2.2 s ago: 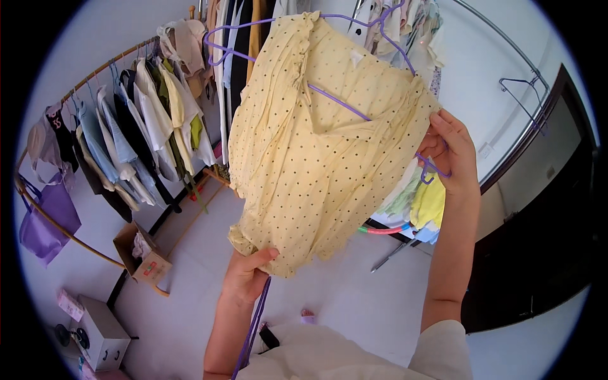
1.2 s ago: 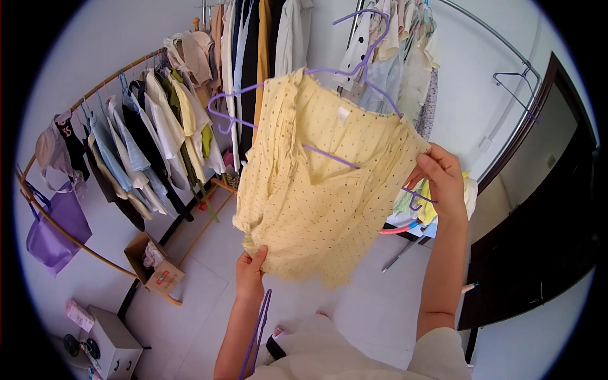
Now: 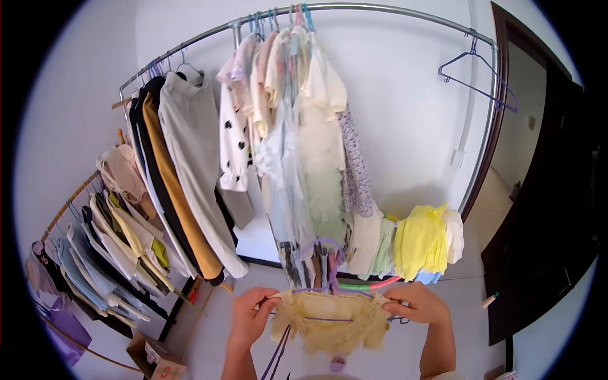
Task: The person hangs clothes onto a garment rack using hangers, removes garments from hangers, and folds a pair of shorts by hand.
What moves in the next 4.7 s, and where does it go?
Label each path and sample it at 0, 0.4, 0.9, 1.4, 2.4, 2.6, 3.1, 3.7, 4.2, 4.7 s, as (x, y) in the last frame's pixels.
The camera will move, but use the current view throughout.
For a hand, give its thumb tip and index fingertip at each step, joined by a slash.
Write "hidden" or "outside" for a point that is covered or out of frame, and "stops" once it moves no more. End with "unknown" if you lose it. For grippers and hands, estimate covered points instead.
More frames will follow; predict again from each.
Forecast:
yellow polka-dot top on purple hanger: (331, 321) (378, 280) (396, 272) (391, 265) (404, 92) (379, 69) (363, 84) (352, 90) stops
empty purple hanger: (278, 353) (326, 316) (343, 282) (333, 259) (293, 254) (292, 257) (290, 264) (288, 273) (290, 294) (281, 304)
left hand: (275, 298)/(274, 295) (323, 264)/(321, 260) (357, 235)/(358, 231) (349, 222)/(351, 218) (276, 211)/(281, 211) (266, 215)/(271, 214) (264, 218)/(269, 218) (288, 222)/(276, 209) (296, 239)/(286, 230) (299, 236)/(295, 232)
right hand: (387, 310)/(387, 305) (438, 284)/(436, 280) (462, 293)/(463, 265) (450, 299)/(449, 283) (437, 63)/(433, 69) (398, 40)/(395, 44) (367, 59)/(370, 55) (326, 166)/(319, 154) (340, 194)/(336, 186) (300, 285)/(294, 274)

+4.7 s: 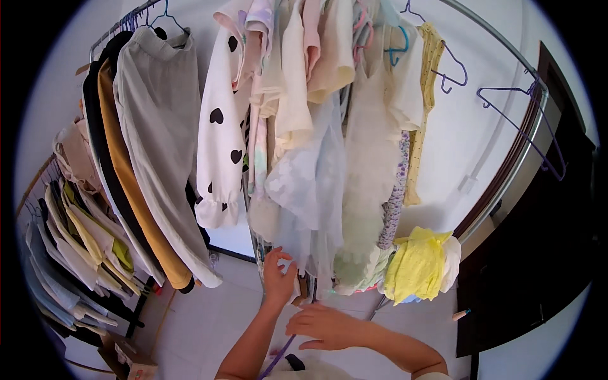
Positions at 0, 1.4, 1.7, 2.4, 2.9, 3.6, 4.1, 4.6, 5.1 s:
empty purple hanger: (278, 356) (304, 321) (304, 333) (298, 357) (282, 373) (224, 274) (239, 260) (172, 240) (168, 244)
left hand: (293, 265)/(288, 259) (278, 317)/(298, 310) (272, 317)/(288, 321) (284, 344)/(282, 365) (280, 344)/(291, 368) (226, 251)/(225, 245) (223, 216)/(227, 214) (157, 207)/(163, 204) (154, 209)/(160, 207)
right hand: (303, 342)/(297, 329) (357, 335)/(356, 333) (364, 345)/(362, 343) (359, 355)/(357, 353) (363, 349)/(360, 353) (339, 302)/(334, 294) (335, 286)/(336, 273) (318, 260)/(319, 245) (296, 246)/(294, 225)

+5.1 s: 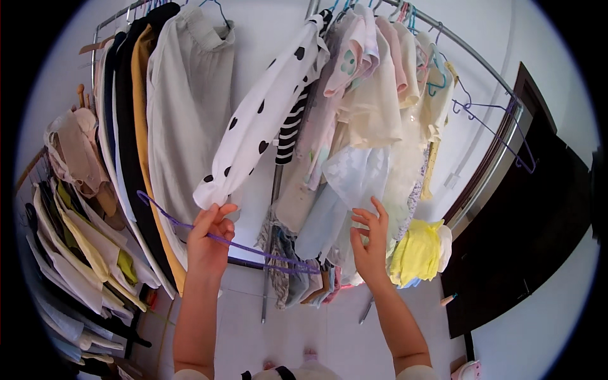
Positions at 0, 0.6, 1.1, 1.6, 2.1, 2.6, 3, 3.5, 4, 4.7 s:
empty purple hanger: (230, 244) (237, 259) (246, 262) (242, 251) (233, 249) (239, 253) (242, 254) (248, 249) (251, 256) (251, 255)
left hand: (211, 206)/(218, 204) (218, 220)/(226, 213) (223, 222)/(232, 215) (219, 218)/(229, 213) (214, 219)/(223, 214) (220, 224)/(227, 220) (213, 226)/(221, 224) (218, 224)/(225, 226) (229, 222)/(232, 229) (232, 220)/(232, 232)
right hand: (358, 231)/(358, 213) (336, 232)/(332, 214) (415, 218)/(418, 207) (430, 220)/(434, 208) (421, 222)/(427, 209) (424, 226)/(429, 212) (424, 223)/(429, 209) (421, 225)/(426, 208) (416, 227)/(421, 209) (410, 228)/(417, 210)

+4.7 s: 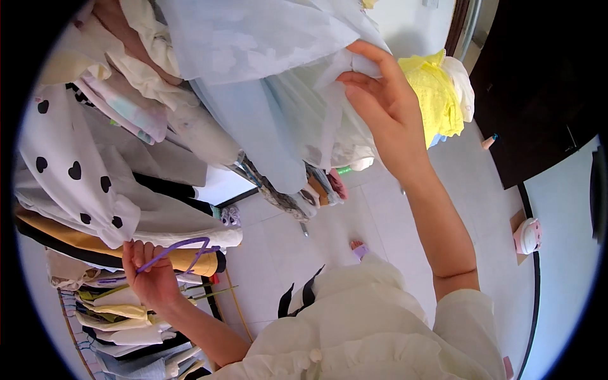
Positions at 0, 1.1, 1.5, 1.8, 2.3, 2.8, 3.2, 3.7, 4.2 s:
empty purple hanger: (166, 256) (198, 270) (225, 296) (223, 298) (222, 295) (224, 295) (226, 291) (226, 285) (234, 271)
left hand: (125, 246)/(131, 258) (165, 254)/(169, 248) (205, 279)/(210, 276) (201, 281)/(206, 278) (201, 280)/(206, 275) (203, 279)/(207, 276) (204, 275)/(209, 272) (204, 273)/(209, 269) (212, 255)/(218, 253)
right hand: (352, 93)/(349, 50) (337, 130)/(319, 93) (316, 136)/(309, 126) (327, 136)/(320, 127) (330, 143)/(319, 131) (335, 144)/(322, 131) (340, 147)/(328, 132) (355, 152)/(353, 137) (397, 118)/(389, 111)

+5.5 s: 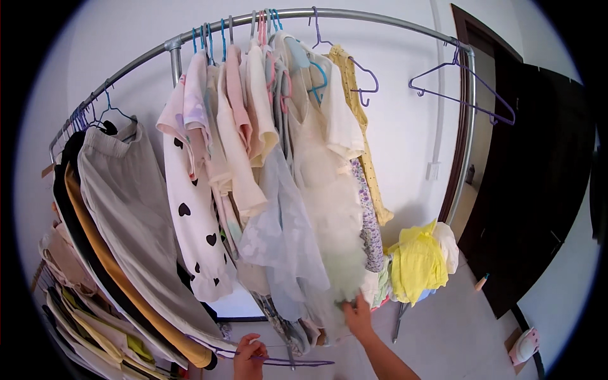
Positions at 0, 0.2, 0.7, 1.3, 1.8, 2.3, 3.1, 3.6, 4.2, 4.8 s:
empty purple hanger: (261, 358) (274, 365) (275, 355) (275, 353) (280, 351) (282, 349) (286, 351) (291, 355) (277, 354) (300, 360)
cream sleeveless top on blue hanger: (318, 109) (318, 109) (318, 109) (318, 109) (318, 109) (318, 109) (336, 181) (315, 157) (348, 171) (321, 171)
left hand: (254, 343)/(256, 340) (279, 347)/(274, 332) (270, 337)/(270, 325) (273, 337)/(272, 325) (279, 335)/(276, 323) (285, 335)/(280, 323) (291, 338)/(286, 325) (303, 342)/(299, 330) (287, 341)/(283, 337) (326, 351)/(323, 350)
right hand: (344, 304)/(346, 293) (309, 327)/(310, 312) (316, 324)/(306, 314) (378, 281)/(385, 257) (393, 273)/(404, 250) (366, 280)/(367, 259) (365, 264)/(373, 232) (334, 284)/(353, 246) (381, 259)/(386, 229) (323, 279)/(345, 239)

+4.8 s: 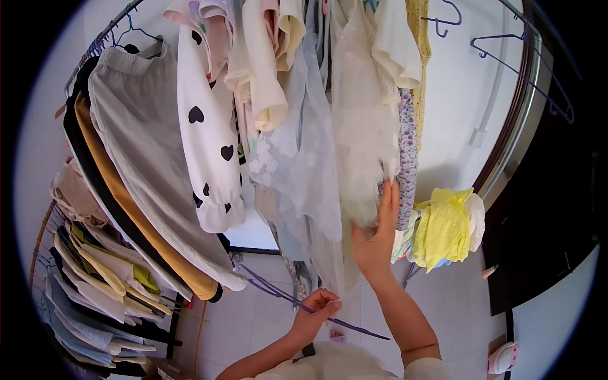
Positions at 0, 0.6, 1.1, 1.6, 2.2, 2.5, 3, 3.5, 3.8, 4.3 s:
empty purple hanger: (309, 309) (302, 308) (304, 304) (299, 306) (297, 306) (281, 306) (266, 308) (267, 312) (267, 314) (261, 308)
cream sleeveless top on blue hanger: (385, 90) (385, 90) (385, 90) (385, 90) (385, 42) (391, 47) (391, 45) (403, 42) (430, 43) (490, 237)
left hand: (338, 304)/(335, 301) (318, 294)/(316, 292) (317, 291)/(314, 289) (312, 293)/(311, 285) (307, 294)/(306, 289) (287, 295)/(287, 289) (270, 298)/(269, 293) (273, 302)/(272, 297) (272, 301)/(272, 298) (267, 290)/(267, 285)
right hand: (355, 221)/(389, 181) (355, 236)/(366, 194) (349, 237)/(360, 198) (414, 195)/(406, 173) outside outside outside outside outside unknown

